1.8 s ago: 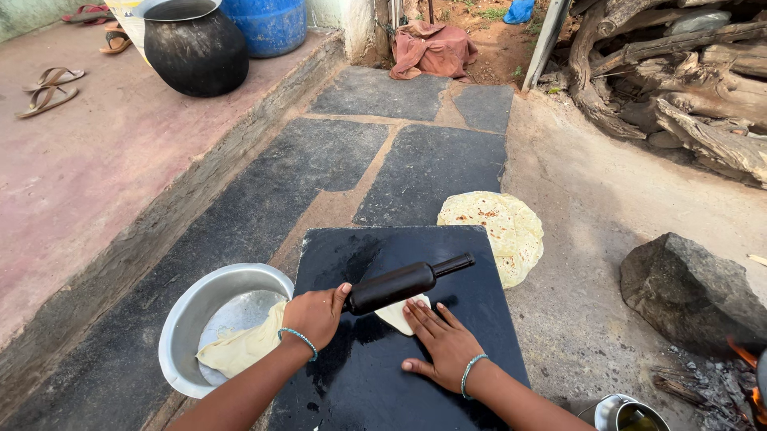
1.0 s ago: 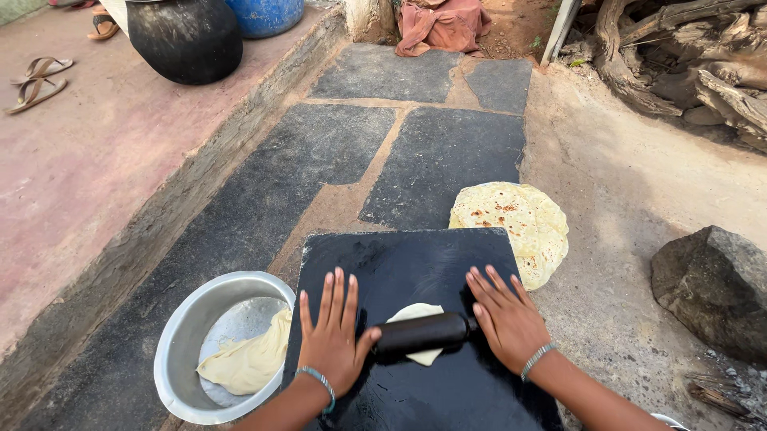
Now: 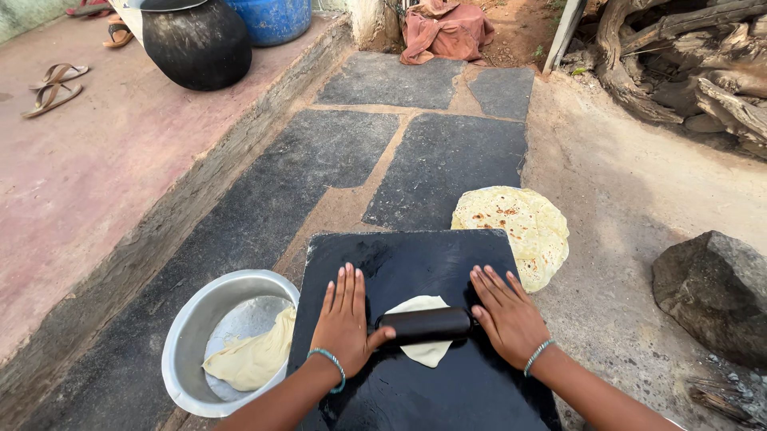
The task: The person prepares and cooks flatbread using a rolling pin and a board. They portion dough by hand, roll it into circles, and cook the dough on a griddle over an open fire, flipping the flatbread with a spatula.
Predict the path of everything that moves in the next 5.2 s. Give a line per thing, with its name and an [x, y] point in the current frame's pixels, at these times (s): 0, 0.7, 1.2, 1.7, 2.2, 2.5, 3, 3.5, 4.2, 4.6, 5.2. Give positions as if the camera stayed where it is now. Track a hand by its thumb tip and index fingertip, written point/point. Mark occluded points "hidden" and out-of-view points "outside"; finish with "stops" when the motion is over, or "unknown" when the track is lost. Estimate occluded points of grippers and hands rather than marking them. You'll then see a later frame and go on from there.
black rolling pin: [423, 324] [346, 256] [353, 269] [428, 305] [425, 326] [422, 272] [420, 338] [347, 250] [398, 280] [412, 276] [422, 380]
flattened piece of raw dough: [421, 330] [413, 342] [402, 296] [423, 298] [423, 298] [423, 298] [423, 298] [414, 312] stops
left hand: [395, 322]/[355, 268] [321, 296]/[337, 330] [314, 299]/[328, 338] [386, 277]/[377, 267] [393, 318]/[375, 261] [397, 241]/[378, 203] [382, 333]/[360, 339] [314, 277]/[333, 311] [342, 277]/[341, 316] [376, 255]/[355, 216] [363, 390]/[362, 358]
right hand: [476, 307]/[476, 271] [410, 328]/[412, 300] [418, 292]/[423, 292] [479, 288]/[479, 260] [474, 310]/[472, 273] [464, 250]/[472, 225] [489, 322]/[479, 292] [414, 300]/[422, 277] [491, 303]/[496, 286] [461, 250]/[464, 231] [484, 381]/[478, 334]

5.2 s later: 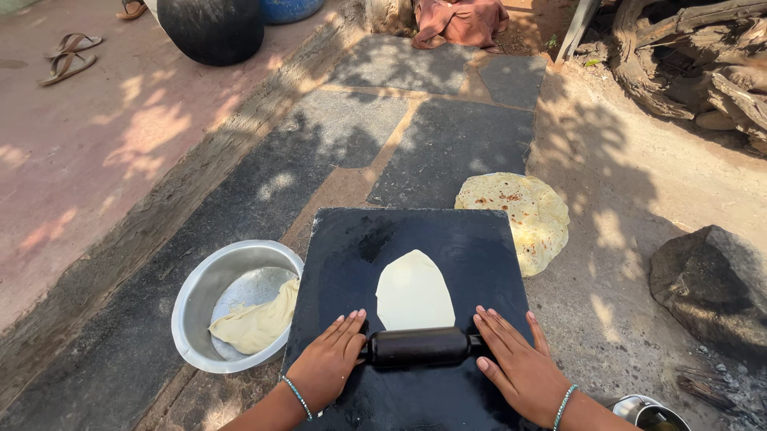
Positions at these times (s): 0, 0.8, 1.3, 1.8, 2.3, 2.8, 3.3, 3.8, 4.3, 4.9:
black rolling pin: [418, 347] [458, 312] [434, 271] [418, 365] [385, 239] [436, 289] [448, 322] [392, 249] [458, 316] [431, 240]
left hand: [361, 354]/[362, 324] [412, 347]/[401, 312] [398, 244]/[394, 206] [348, 371]/[357, 338] [345, 236]/[332, 257] [405, 316]/[377, 273] [398, 346]/[392, 322] [351, 256]/[341, 277] [416, 347]/[397, 306] [396, 227]/[381, 226]
right hand: [478, 351]/[475, 307] [503, 301]/[483, 270] [486, 259]/[489, 233] [469, 372]/[470, 323] [406, 199]/[405, 187] [472, 296]/[462, 251] [497, 303]/[479, 273] [408, 206]/[399, 191] [504, 311]/[492, 272] [479, 226]/[481, 200]

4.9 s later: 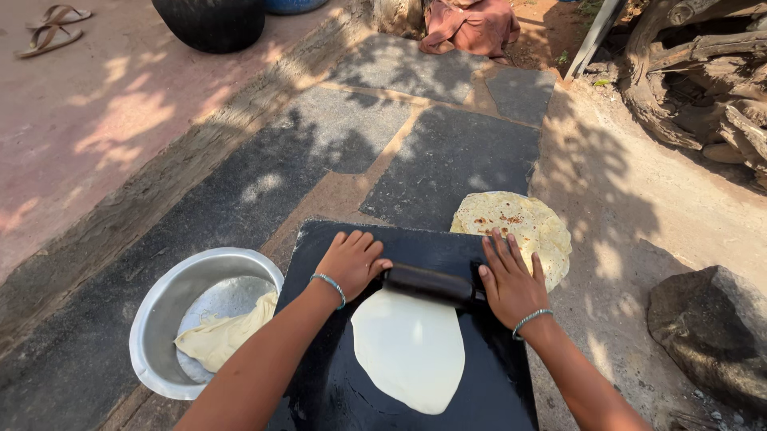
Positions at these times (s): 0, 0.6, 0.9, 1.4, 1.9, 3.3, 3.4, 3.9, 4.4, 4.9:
black rolling pin: [429, 285] [380, 383] outside [395, 280] [449, 364] outside outside [451, 371] [448, 398] [445, 347]
left hand: [391, 268]/[374, 264] [327, 364]/[340, 313] [297, 430]/[308, 398] [354, 259]/[337, 278] [402, 382]/[381, 327] outside/[361, 385] outside/[358, 407] [414, 352]/[394, 284] [381, 413]/[379, 377] [399, 386]/[390, 346]
right hand: [484, 273]/[486, 243] [428, 426]/[435, 367] outside/[443, 415] [438, 242]/[448, 215] [499, 354]/[486, 312] outside outside [507, 349]/[504, 309] [507, 384]/[498, 336] [496, 328]/[476, 294]

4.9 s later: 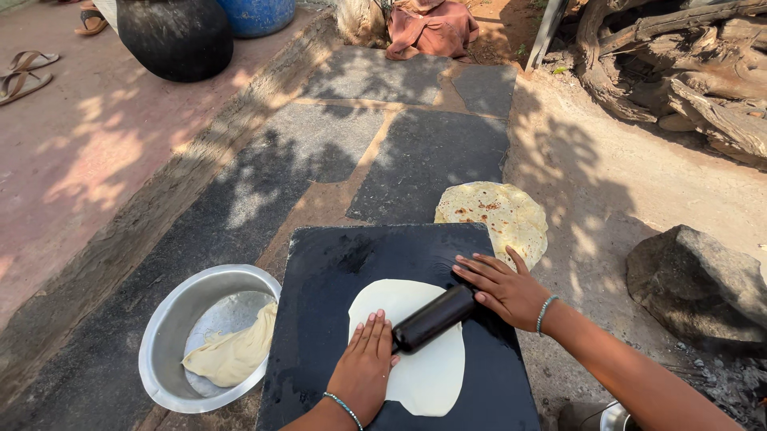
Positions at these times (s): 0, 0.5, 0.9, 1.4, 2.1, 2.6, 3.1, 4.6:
black rolling pin: [434, 318] [445, 354] [435, 263] [376, 345] [406, 407] [426, 385] [432, 409] [428, 308]
left hand: [397, 358]/[385, 324] [392, 367]/[387, 338] [399, 231]/[382, 248] [327, 325]/[339, 292] [340, 414]/[348, 381] [382, 379]/[374, 326] [372, 409]/[372, 371] [383, 287]/[371, 300]
right hand: [476, 294]/[456, 269] [498, 343]/[489, 303] [477, 246]/[478, 222] [408, 403]/[412, 349] outside/[468, 391] [484, 381]/[490, 336] [495, 405]/[497, 356] [468, 268]/[466, 239]

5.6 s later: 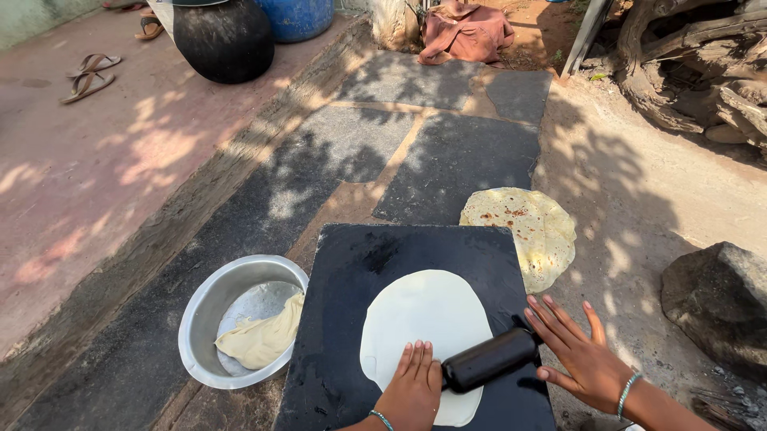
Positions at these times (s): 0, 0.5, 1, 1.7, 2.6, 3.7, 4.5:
black rolling pin: [489, 359] [445, 260] [417, 301] [397, 367] [427, 260] [492, 374] [438, 427]
left hand: [437, 388]/[432, 351] [411, 240]/[390, 248] [377, 271]/[388, 243] [339, 352]/[351, 324] [384, 257]/[376, 278] [417, 376]/[425, 351] [374, 426]/[385, 396]
right hand: [533, 370]/[524, 311] [485, 244]/[488, 222] [437, 344]/[448, 295] [452, 411]/[451, 371] [461, 228]/[458, 205] [547, 384]/[535, 334] outside/[499, 412]

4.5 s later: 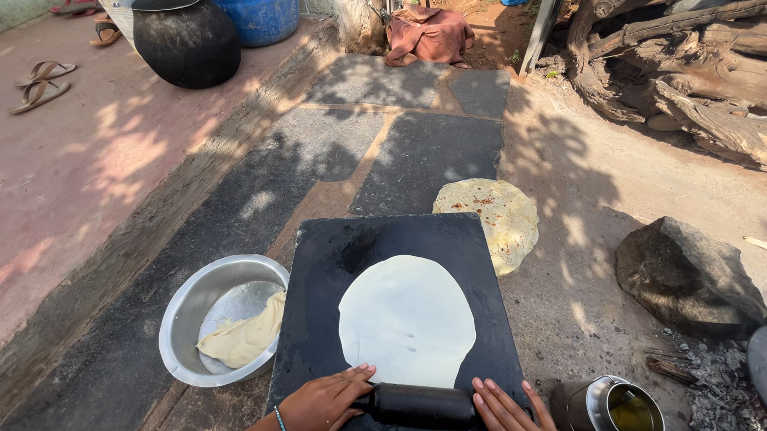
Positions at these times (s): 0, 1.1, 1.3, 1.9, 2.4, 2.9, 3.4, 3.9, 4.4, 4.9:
black rolling pin: [422, 405] [442, 361] [453, 398] [399, 411] [409, 262] [404, 249] [442, 311] [214, 318] [230, 337] [226, 342]
left hand: [363, 411]/[371, 382] [386, 383]/[393, 344] [392, 411]/[401, 372] [344, 410]/[352, 386] [372, 258]/[357, 235] [358, 255]/[353, 278] [387, 325]/[386, 311] [211, 352]/[204, 371] [226, 365]/[202, 378] [362, 329]/[358, 281]
right hand: [487, 417]/[476, 386] [486, 377]/[487, 323] outside/[507, 377] [462, 411]/[460, 382] [445, 263]/[455, 233] [420, 228]/[424, 205] [494, 318]/[490, 274] [438, 355]/[450, 299] [439, 346]/[452, 307] [425, 386]/[421, 331]

